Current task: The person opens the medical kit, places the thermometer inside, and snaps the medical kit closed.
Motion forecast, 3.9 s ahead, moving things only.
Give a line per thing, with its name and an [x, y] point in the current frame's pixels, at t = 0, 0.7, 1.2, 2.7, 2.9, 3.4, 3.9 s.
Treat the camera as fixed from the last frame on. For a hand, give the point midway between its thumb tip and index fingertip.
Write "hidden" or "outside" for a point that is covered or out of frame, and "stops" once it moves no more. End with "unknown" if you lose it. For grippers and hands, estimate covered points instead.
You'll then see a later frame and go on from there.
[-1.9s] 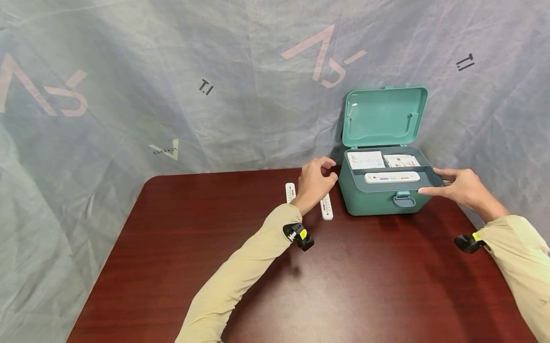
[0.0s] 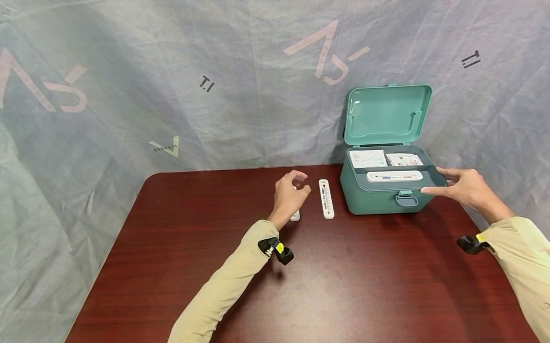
white thermometer case: [296, 215] [296, 215] [296, 215] [295, 199] [295, 200] [299, 196] [299, 195]
left hand: [309, 182] [302, 191] [300, 197] [298, 205] [297, 209] [296, 210] [294, 206]

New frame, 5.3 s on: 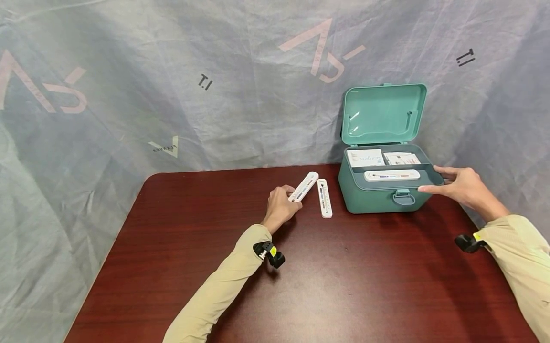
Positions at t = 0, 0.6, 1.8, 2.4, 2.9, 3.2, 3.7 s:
white thermometer case: [303, 188] [311, 183] [328, 177] [336, 176] [345, 174] [352, 173] [361, 172]
left hand: [298, 198] [305, 194] [320, 188] [327, 185] [337, 184] [343, 180] [350, 179]

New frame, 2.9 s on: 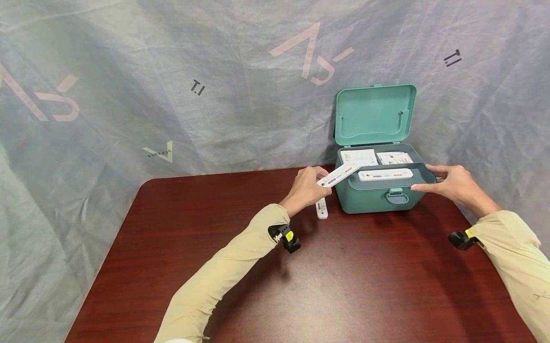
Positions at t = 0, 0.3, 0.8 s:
white thermometer case: [339, 174] [345, 173] [354, 171]
left hand: [330, 184] [336, 181] [344, 179]

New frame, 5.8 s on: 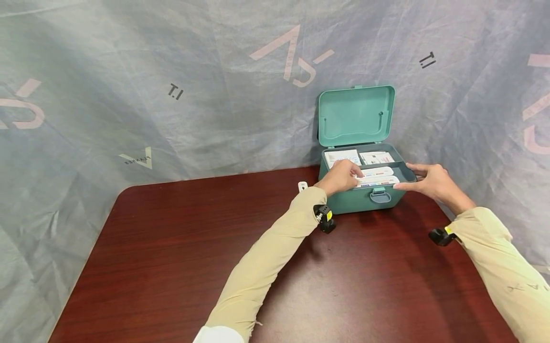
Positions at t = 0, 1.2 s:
left hand: [360, 179] [338, 161]

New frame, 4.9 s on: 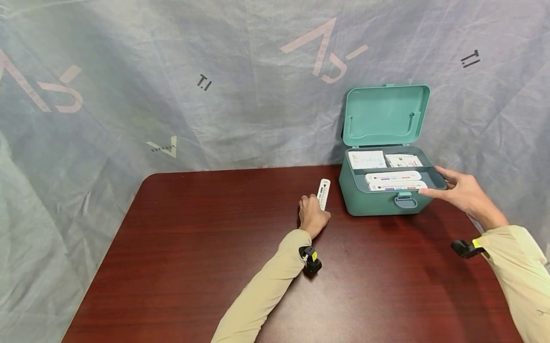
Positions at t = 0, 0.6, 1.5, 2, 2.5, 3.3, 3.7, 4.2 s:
white thermometer case: [323, 195] [320, 193] [316, 185] [318, 180] [321, 174] [331, 169] [338, 169] [347, 167]
left hand: [323, 210] [317, 204] [312, 196] [312, 191] [314, 185] [323, 180] [330, 178] [338, 176]

